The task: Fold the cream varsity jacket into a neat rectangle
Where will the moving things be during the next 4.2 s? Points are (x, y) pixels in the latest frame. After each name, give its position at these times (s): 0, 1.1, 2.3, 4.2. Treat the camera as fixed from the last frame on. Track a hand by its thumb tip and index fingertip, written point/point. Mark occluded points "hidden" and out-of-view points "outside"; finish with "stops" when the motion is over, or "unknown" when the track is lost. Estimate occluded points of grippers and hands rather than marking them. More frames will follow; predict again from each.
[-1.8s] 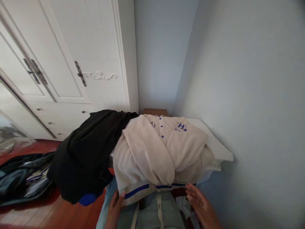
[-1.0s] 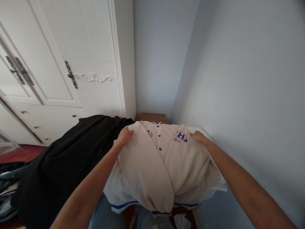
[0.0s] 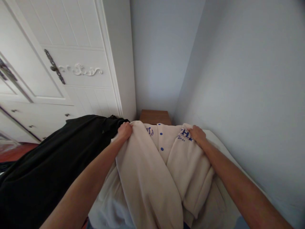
cream varsity jacket: (161, 177) (159, 179) (162, 177) (163, 217)
left hand: (132, 125)/(130, 126) (178, 200)/(181, 182) outside/(104, 214) outside
right hand: (188, 128)/(193, 129) (206, 218)/(197, 204) outside outside

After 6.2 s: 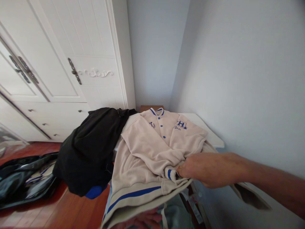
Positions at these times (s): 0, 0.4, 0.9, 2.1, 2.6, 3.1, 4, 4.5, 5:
cream varsity jacket: (157, 159) (158, 145) (160, 120) (160, 131) stops
left hand: (142, 212)/(159, 212) (155, 189)/(158, 175) (152, 135)/(156, 123) unknown
right hand: (200, 174)/(190, 179) (190, 154)/(187, 162) (169, 104)/(169, 108) (161, 116)/(160, 120) (161, 115)/(160, 118) (161, 113)/(161, 115) (151, 111)/(152, 114) (138, 120)/(141, 119) (140, 115)/(142, 114)

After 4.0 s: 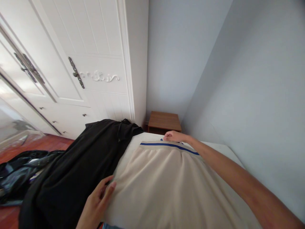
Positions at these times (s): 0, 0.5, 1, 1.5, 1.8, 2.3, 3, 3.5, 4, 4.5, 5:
cream varsity jacket: (172, 186) (174, 189) (172, 187) (175, 189) (174, 188) (177, 189) (178, 186) (178, 182) (174, 185) (173, 185) (175, 187)
left hand: (114, 184)/(114, 179) (109, 188)/(112, 176) (113, 192)/(112, 181) (114, 185)/(113, 178) (114, 185)/(111, 177) (115, 188)/(110, 177) (147, 141)/(145, 142) (148, 139)/(146, 142) (147, 143)/(143, 136) (145, 160)/(149, 150) (108, 197)/(104, 184)
right hand: (162, 140)/(164, 141) (144, 148)/(147, 145) (147, 140)/(150, 137) (207, 156)/(214, 157) (214, 156)/(217, 159) (219, 159)/(224, 159) (212, 156)/(214, 156) (211, 153)/(214, 157) (208, 156)/(211, 149) (212, 171)/(207, 160) outside

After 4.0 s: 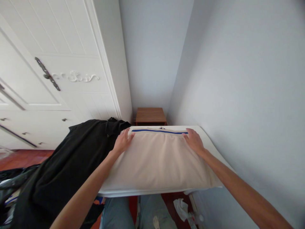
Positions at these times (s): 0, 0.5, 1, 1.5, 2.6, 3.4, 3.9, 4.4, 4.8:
left hand: (133, 133)/(130, 128) (134, 146)/(136, 139) (105, 178)/(100, 172) (109, 192)/(103, 186) (102, 182)/(99, 183) (105, 181)/(101, 181) (136, 141)/(133, 136) (129, 135)/(128, 134) (140, 132)/(137, 128)
right hand: (183, 134)/(185, 129) (185, 144)/(183, 138) (233, 186)/(233, 186) (218, 182)/(229, 173) (235, 176)/(232, 176) (219, 168)/(220, 170) (193, 140)/(198, 137) (192, 136)/(193, 135) (186, 132)/(188, 127)

